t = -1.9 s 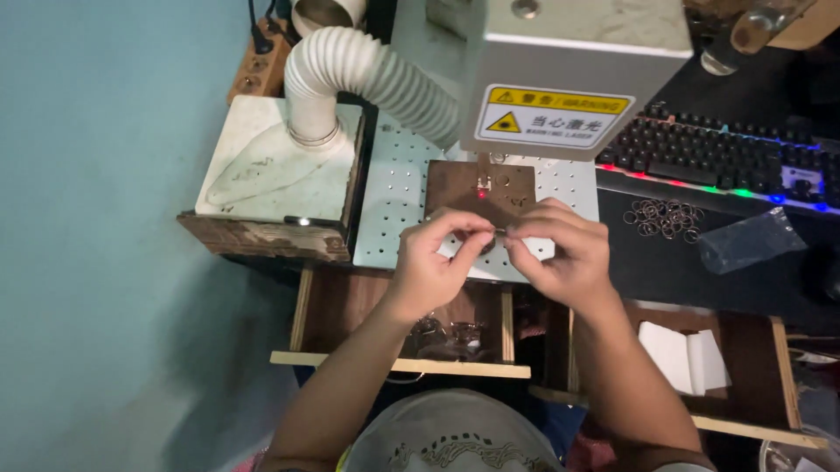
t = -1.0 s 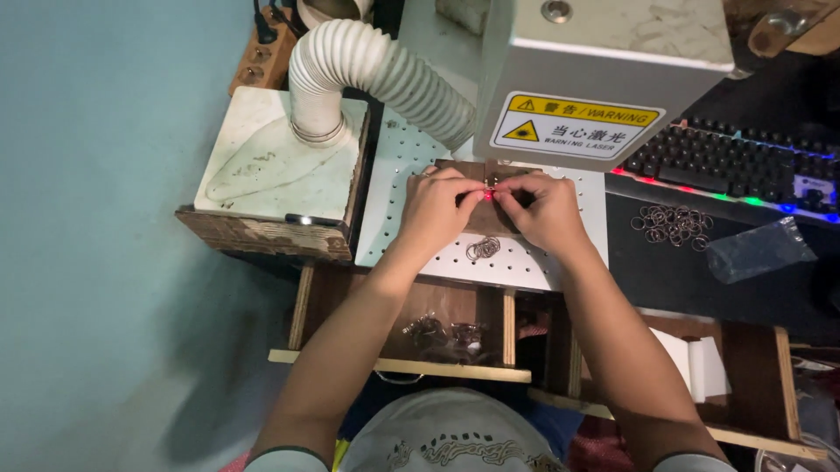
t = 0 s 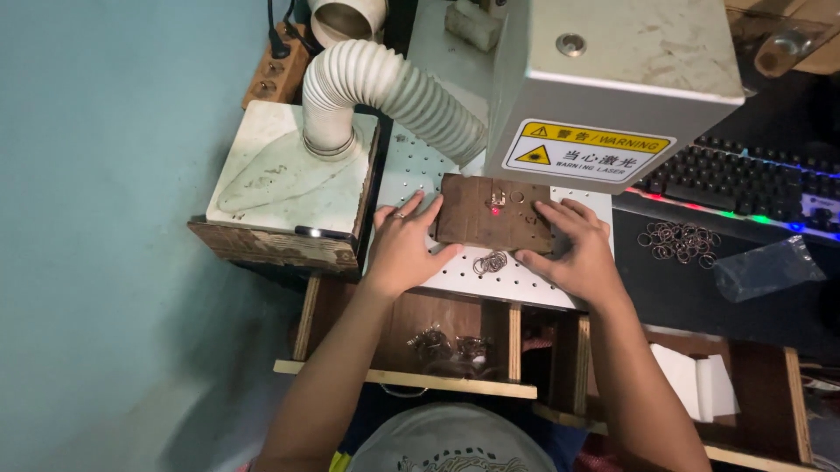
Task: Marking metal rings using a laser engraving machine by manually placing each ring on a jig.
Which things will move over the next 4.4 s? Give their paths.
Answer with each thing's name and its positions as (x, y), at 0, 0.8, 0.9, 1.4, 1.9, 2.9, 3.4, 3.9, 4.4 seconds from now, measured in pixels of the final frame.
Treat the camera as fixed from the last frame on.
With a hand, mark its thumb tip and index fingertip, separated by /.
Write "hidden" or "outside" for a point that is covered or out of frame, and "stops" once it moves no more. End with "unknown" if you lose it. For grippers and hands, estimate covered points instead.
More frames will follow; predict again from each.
small metal ring: (496, 207) (496, 207) (496, 207) (496, 207) (511, 190) stops
small metal ring: hidden hidden hidden hidden hidden (480, 242) (487, 244) (500, 208) (497, 208)
left hand: (460, 249)/(440, 198) (462, 253)/(439, 199) (464, 255)/(437, 198) (464, 258)/(442, 192) (466, 250)/(455, 204) (477, 245)/(473, 237) (478, 244)/(481, 234) (481, 232)/(475, 217) (483, 213)/(485, 202)
right hand: (519, 259)/(537, 205) (521, 264)/(540, 204) (526, 268)/(546, 202) (542, 218)/(552, 182) (516, 196)/(516, 190) (479, 251)/(481, 242) (488, 244)/(486, 242) (504, 213)/(504, 214) (511, 215)/(510, 208)

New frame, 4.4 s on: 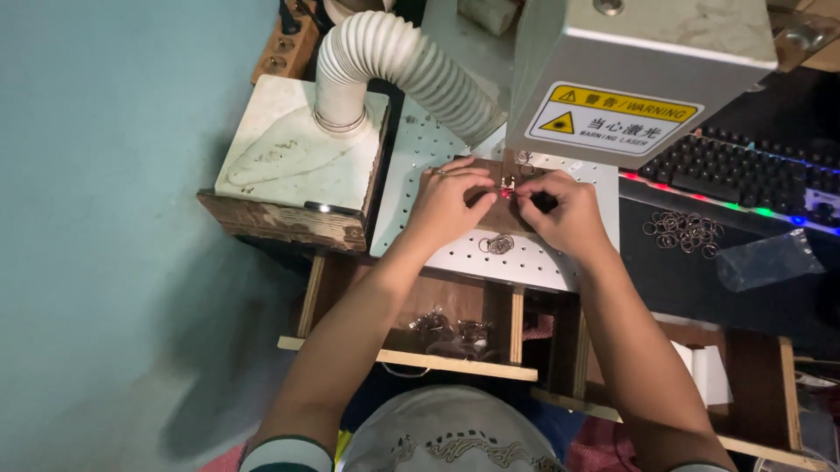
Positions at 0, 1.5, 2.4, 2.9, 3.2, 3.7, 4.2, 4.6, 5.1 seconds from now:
small metal ring: (507, 191) (506, 192) (506, 192) (506, 192) (506, 192) (521, 171) (527, 167) hidden hidden
small metal ring: hidden hidden hidden hidden hidden (484, 246) (500, 246) (499, 220) (505, 195)
left hand: (492, 197)/(494, 186) (465, 231)/(450, 182) (465, 231)/(449, 181) (465, 235)/(447, 180) (468, 235)/(446, 175) (479, 243)/(477, 235) (505, 254)/(503, 237) (491, 226)/(500, 214) (494, 196)/(495, 187)
right hand: (520, 199)/(520, 192) (528, 243)/(547, 197) (526, 244)/(545, 197) (531, 244)/(553, 194) (558, 205)/(566, 175) (528, 174)/(527, 175) (540, 173)/(546, 167) (500, 223)/(499, 223) (515, 201)/(513, 198)

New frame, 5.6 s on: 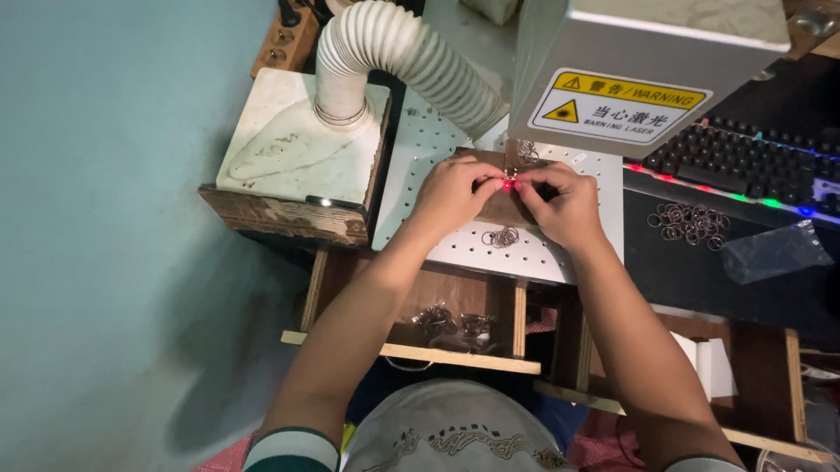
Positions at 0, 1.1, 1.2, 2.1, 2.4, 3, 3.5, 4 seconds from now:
left hand: (500, 180)/(503, 175) (493, 184)/(490, 172) (487, 192)/(478, 169) (467, 222)/(452, 176) (468, 223)/(452, 176) (469, 224)/(452, 175) (469, 215)/(460, 189) (487, 243)/(485, 242)
right hand: (522, 184)/(518, 179) (530, 186)/(539, 175) (536, 198)/(552, 173) (531, 234)/(546, 180) (531, 235)/(547, 180) (531, 236)/(547, 179) (543, 204)/(565, 156) (519, 173)/(521, 173)

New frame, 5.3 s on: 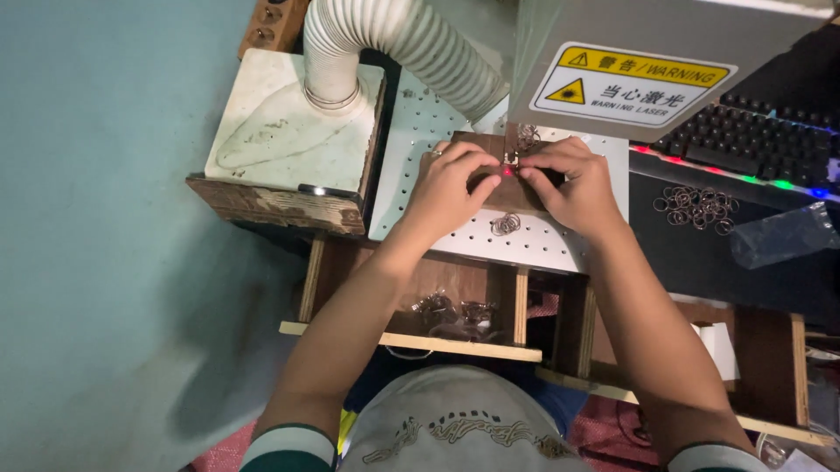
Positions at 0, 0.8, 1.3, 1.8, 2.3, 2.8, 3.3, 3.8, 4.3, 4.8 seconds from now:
small metal ring: (509, 168) (508, 166) (510, 166) (509, 168) (509, 168) (509, 168) (509, 168) (510, 163) (530, 135) (530, 133)
left hand: (496, 180)/(495, 166) (493, 168)/(497, 162) (495, 169)/(496, 155) (474, 214)/(450, 152) (472, 214)/(450, 154) (472, 214)/(450, 153) (479, 220)/(446, 145) (474, 199)/(459, 167) (519, 233)/(514, 224) (500, 226)/(503, 223)
right hand: (519, 172)/(519, 166) (523, 169)/(520, 163) (525, 170)/(526, 156) (533, 215)/(553, 160) (532, 218)/(553, 161) (531, 218)/(555, 161) (544, 205)/(565, 158) (515, 165)/(512, 155) (548, 144)/(549, 134) (546, 151)/(550, 140)

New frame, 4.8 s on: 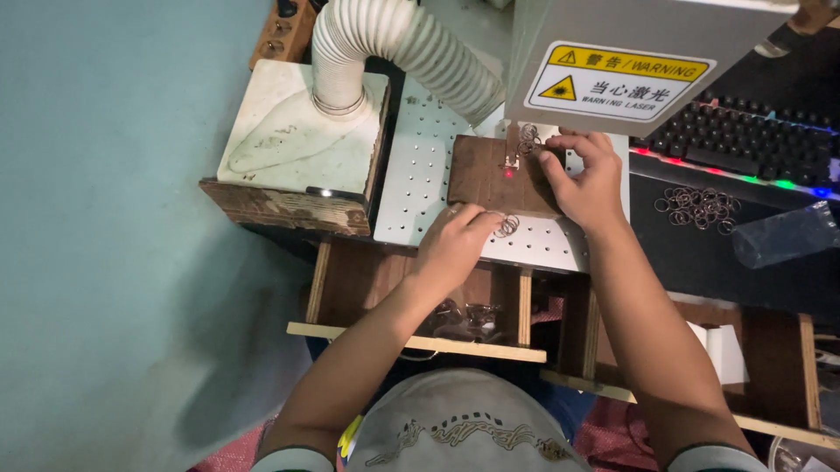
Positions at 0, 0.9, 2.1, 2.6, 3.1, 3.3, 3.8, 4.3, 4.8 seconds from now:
small metal ring: (500, 223) (476, 205) (515, 169) stops
left hand: (501, 228)/(504, 225) (474, 217)/(473, 200) (490, 179)/(490, 174) (500, 170)/(503, 164) (486, 185)/(473, 151) (471, 213)/(448, 159) (469, 213)/(453, 163) (469, 214)/(452, 163) (466, 220)/(444, 152)
right hand: (545, 155)/(549, 144) (485, 226)/(478, 206) (528, 176)/(525, 163) (523, 171)/(518, 165) (538, 193)/(555, 159) (535, 219)/(550, 170) (537, 220)/(551, 170) (537, 221)/(552, 170) (552, 202)/(568, 161)

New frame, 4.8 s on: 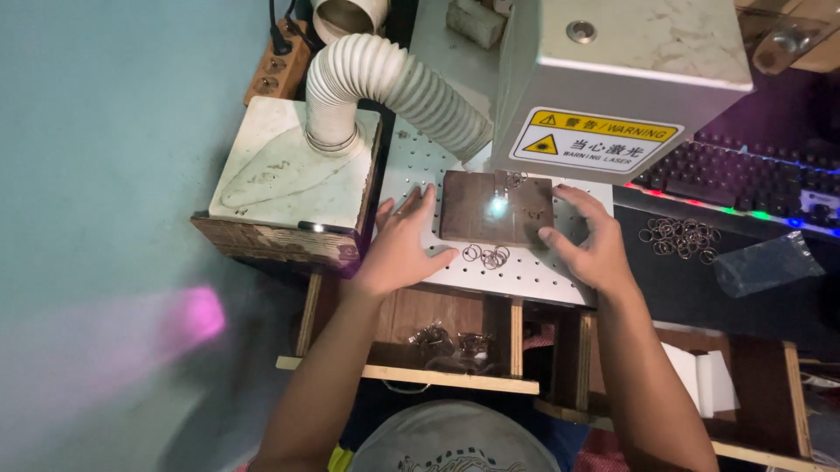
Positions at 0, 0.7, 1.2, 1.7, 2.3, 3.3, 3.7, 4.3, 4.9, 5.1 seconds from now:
small metal ring: (499, 205) (511, 179) (515, 180) hidden hidden hidden hidden hidden hidden hidden
small metal ring: hidden (470, 252) (490, 221) (500, 205) (499, 201) (500, 203) (500, 203) (500, 203) (500, 199) (504, 197)
left hand: (457, 252)/(434, 185) (470, 262)/(466, 261) (483, 228)/(483, 223) (490, 208)/(488, 199) (487, 202)/(490, 198) (460, 243)/(442, 195) (460, 242)/(442, 195) (456, 245)/(435, 193) (474, 262)/(472, 253) (470, 261)/(468, 261)
right hand: (541, 233)/(555, 194) (522, 191)/(518, 188) (499, 227)/(495, 213) (512, 215)/(506, 208) (512, 204)/(508, 198) (523, 253)/(542, 201) (523, 254)/(542, 202) (534, 248)/(554, 198) (512, 199)/(506, 187) (508, 196)/(507, 194)

